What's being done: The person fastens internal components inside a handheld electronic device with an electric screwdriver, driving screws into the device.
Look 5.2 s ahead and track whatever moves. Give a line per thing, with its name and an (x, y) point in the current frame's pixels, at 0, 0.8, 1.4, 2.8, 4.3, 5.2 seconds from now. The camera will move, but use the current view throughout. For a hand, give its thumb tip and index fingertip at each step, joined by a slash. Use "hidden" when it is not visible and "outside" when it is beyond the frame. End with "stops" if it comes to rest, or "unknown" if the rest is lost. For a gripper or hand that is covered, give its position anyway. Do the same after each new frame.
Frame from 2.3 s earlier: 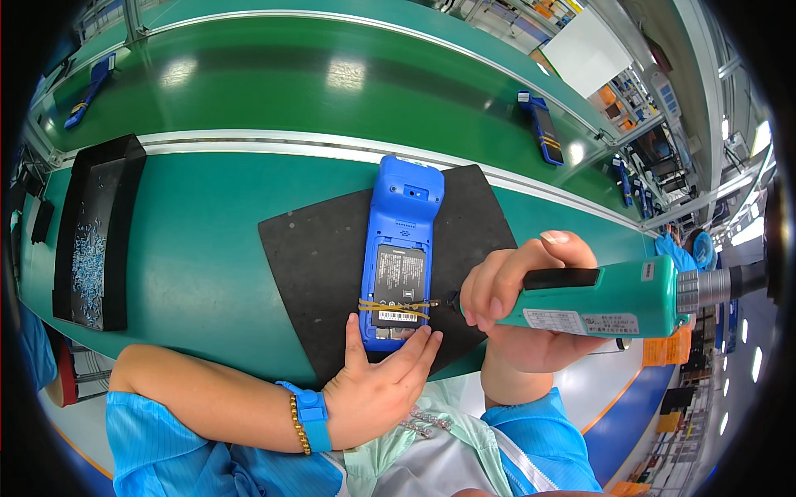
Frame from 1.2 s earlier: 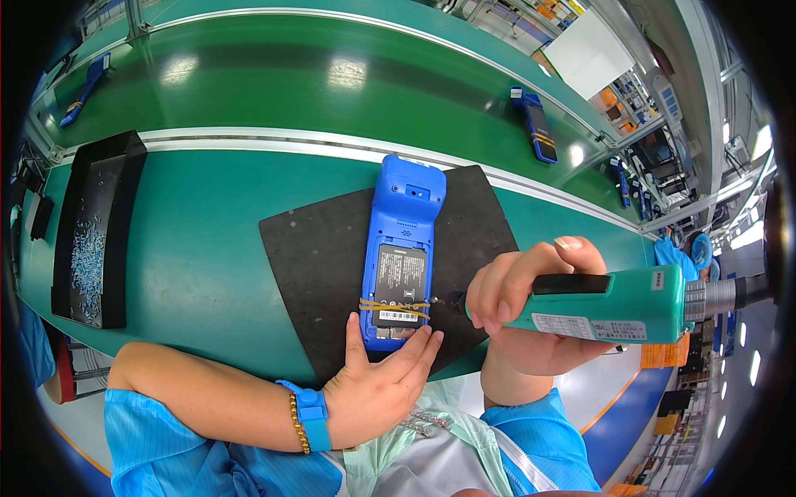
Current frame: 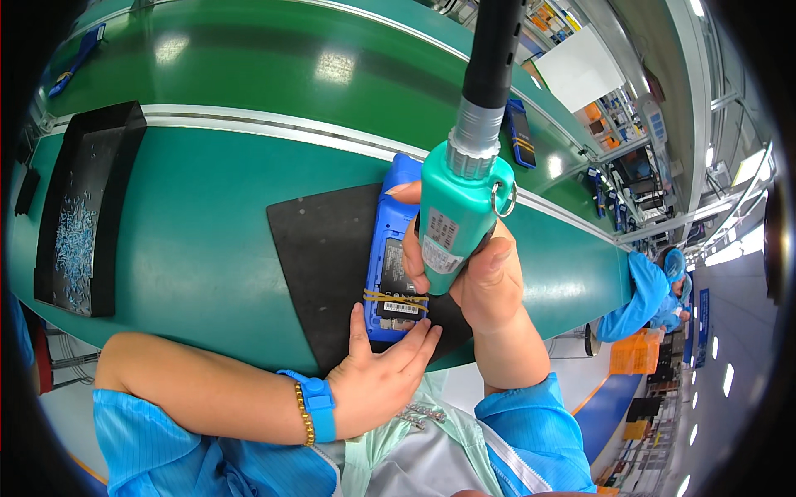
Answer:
teal electric screwdriver: (458, 209) (461, 208) (607, 246) (660, 249) (541, 265) (542, 275)
left hand: (405, 383)/(412, 356) (404, 386)/(411, 354) (419, 324)/(433, 303) (76, 225)/(74, 226) (382, 390)/(389, 366) (375, 373)/(384, 339)
right hand: (506, 251)/(400, 206) (509, 245)/(403, 197) (670, 312)/(487, 187) (691, 284)/(625, 172) (590, 308)/(542, 190) (604, 306)/(560, 202)

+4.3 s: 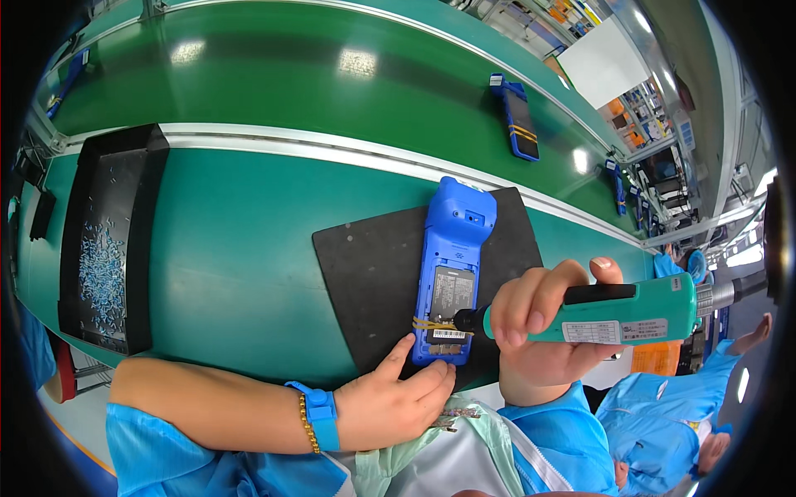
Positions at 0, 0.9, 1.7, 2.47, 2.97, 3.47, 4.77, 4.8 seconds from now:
teal electric screwdriver: (597, 313) (595, 320) (591, 328) (586, 341) (589, 340) (622, 342) (629, 288) (627, 286)
left hand: (428, 408)/(436, 385) (423, 394)/(433, 362) (421, 394)/(435, 362) (421, 394)/(434, 362) (422, 393)/(434, 361) (424, 360)/(432, 326) (400, 297)/(395, 292) (401, 297)/(396, 292)
right hand: (632, 351)/(606, 244) (644, 348)/(620, 257) (644, 365)/(614, 254) (628, 366)/(600, 297) (630, 374)/(624, 276) (666, 382)/(668, 271) (646, 344)/(599, 211) (644, 344)/(596, 211)

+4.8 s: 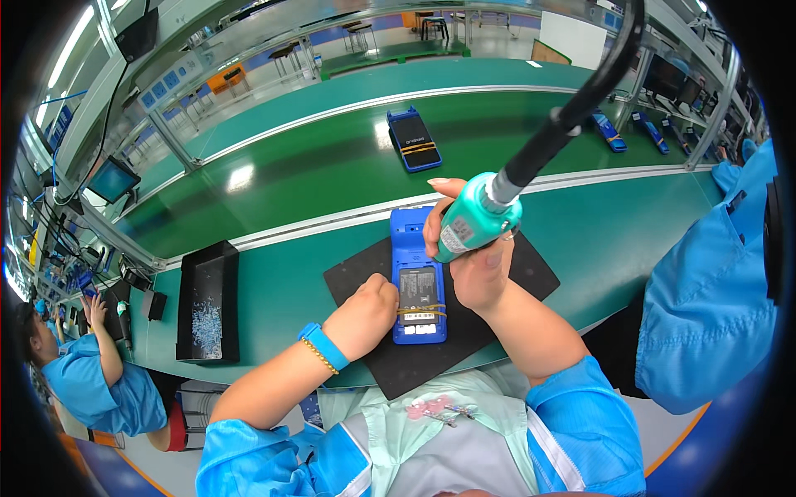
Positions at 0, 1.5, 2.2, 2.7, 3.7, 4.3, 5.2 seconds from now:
teal electric screwdriver: (473, 219) (451, 187) (455, 170) (430, 175) (438, 169) (445, 162) (460, 160)
blue handheld payment terminal: (417, 276) (419, 272) (327, 176) (319, 143) (293, 167) stops
blue handheld payment terminal: (414, 140) (414, 140) (414, 140) (414, 140) (364, 143) (433, 290) (403, 282)
left hand: (393, 305)/(389, 302) (436, 332)/(397, 266) (312, 188)/(314, 195) (336, 171)/(298, 151) (360, 148)/(363, 149) (409, 315)/(416, 286) (399, 369)/(391, 329)
right hand: (500, 260)/(432, 180) (448, 214)/(458, 156) (452, 195)/(471, 147) (429, 200)/(451, 150) (441, 190)/(461, 146) (444, 181)/(462, 145) (465, 184)/(466, 146)

